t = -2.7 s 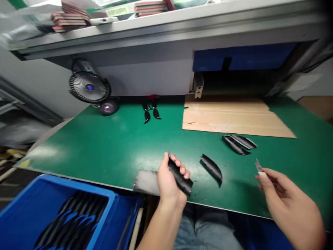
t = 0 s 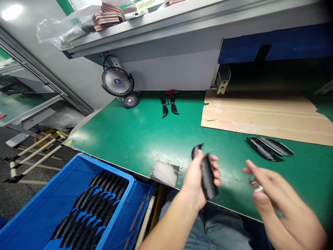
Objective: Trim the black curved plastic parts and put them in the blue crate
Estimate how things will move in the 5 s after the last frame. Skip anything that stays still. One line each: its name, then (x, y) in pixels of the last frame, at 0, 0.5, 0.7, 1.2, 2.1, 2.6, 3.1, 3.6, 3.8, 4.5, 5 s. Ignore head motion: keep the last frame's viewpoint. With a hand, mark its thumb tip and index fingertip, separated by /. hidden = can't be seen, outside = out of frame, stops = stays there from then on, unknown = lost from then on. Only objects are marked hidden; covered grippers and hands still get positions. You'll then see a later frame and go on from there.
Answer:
white utility knife: (257, 187) (214, 201) (212, 199) (216, 192) (275, 167) (250, 189) (225, 195) (218, 196) (217, 196) (247, 201) (273, 206)
black curved plastic part: (208, 177) (196, 172) (196, 174) (196, 171) (191, 150) (196, 148) stops
black curved plastic part: (263, 151) (263, 151) (263, 151) (263, 151) (263, 151) (225, 175) (207, 172) (206, 181) (207, 182) (212, 178) (203, 164)
left hand: (204, 153)/(217, 162) (183, 146)/(193, 157) (182, 148)/(194, 160) (181, 148)/(191, 157) (192, 136)/(195, 137) (222, 151)/(235, 168) (171, 148)/(188, 167) (171, 155)/(188, 178) (172, 156)/(188, 179) (177, 152)/(190, 175) (174, 142)/(183, 160)
right hand: (247, 196)/(240, 173) (217, 206)/(213, 217) (218, 204)/(216, 217) (224, 204)/(217, 193) (260, 162)/(264, 167) (258, 187)/(237, 187) (229, 201)/(218, 183) (220, 197)/(209, 177) (220, 195)/(209, 177) (237, 200)/(236, 181) (242, 194)/(240, 193)

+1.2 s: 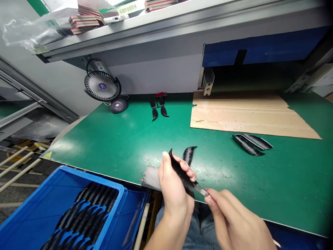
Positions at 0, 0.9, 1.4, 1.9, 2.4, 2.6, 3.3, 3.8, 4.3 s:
white utility knife: (204, 194) (257, 163) (237, 188) (214, 197) (206, 199) (205, 198) (233, 200) (255, 202) (263, 157)
black curved plastic part: (183, 175) (181, 153) stops
black curved plastic part: (248, 146) (248, 146) (211, 176) (190, 176) (187, 185) (187, 186) (191, 181) (184, 168) (241, 147)
left hand: (168, 153)/(177, 162) (181, 139)/(183, 140) (207, 152)/(220, 168) (155, 154)/(174, 173) (155, 162)/(173, 184) (156, 164)/(173, 186) (162, 158)/(176, 180) (160, 148)/(170, 165) (216, 160)/(203, 153)
right hand: (212, 205)/(205, 195) (243, 159)/(248, 163) (241, 184)/(222, 187) (216, 202)/(205, 184) (207, 199)/(197, 179) (207, 197)/(197, 179) (223, 200)/(220, 182) (227, 193)/(226, 192) (257, 153)/(260, 161)

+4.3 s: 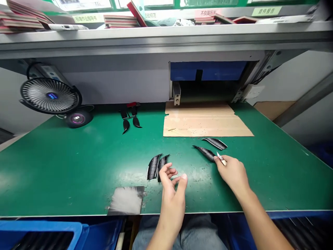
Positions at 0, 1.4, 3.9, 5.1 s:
white utility knife: (222, 160) (179, 220) (230, 174) hidden
black curved plastic part: (163, 167) (163, 167) (172, 184) hidden
black curved plastic part: (216, 143) (165, 212) (199, 173) (199, 173)
left hand: (182, 173)/(172, 166) (130, 200)/(140, 223) (158, 194)/(164, 188) (74, 217)/(74, 211)
right hand: (218, 157)/(221, 164) (179, 218)/(173, 220) (202, 198)/(203, 174) unknown

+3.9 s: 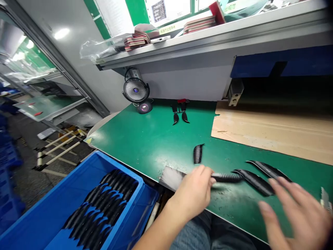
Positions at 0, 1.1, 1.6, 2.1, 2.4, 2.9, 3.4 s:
black curved plastic part: (226, 178) hidden hidden hidden (177, 181) (179, 189) (164, 174)
left hand: (210, 180)/(215, 179) (144, 169)/(143, 165) unknown

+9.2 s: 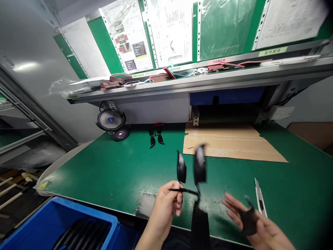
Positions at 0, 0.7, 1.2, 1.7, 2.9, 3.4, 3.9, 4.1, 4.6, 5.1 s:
white utility knife: (260, 199) (260, 199) (260, 199) (260, 199) (260, 199) (260, 199) (260, 199) (260, 199) (228, 207) (190, 217)
black plastic sprue: (187, 191) (203, 204) (191, 194) (198, 194) hidden (80, 190) hidden hidden hidden hidden
black curved plastic part: (181, 167) (185, 186) (175, 171) (180, 173) hidden hidden (152, 211) (166, 204) (175, 192) (170, 196)
black curved plastic part: (200, 226) (201, 223) (201, 221) (212, 224) hidden hidden (189, 188) (199, 187) (205, 193) (205, 193)
black curved plastic part: (200, 164) (216, 201) (217, 163) (223, 174) stops
black curved plastic part: hidden (220, 191) (226, 178) (231, 169) stops
left hand: (184, 183)/(183, 192) (205, 227)/(212, 227) (181, 190)/(184, 194) (186, 191)/(189, 193) unknown

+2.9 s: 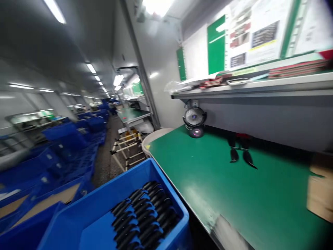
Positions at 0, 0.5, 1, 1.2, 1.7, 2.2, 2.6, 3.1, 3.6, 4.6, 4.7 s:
black curved plastic part: hidden hidden outside outside outside outside outside outside outside (288, 223) (288, 223)

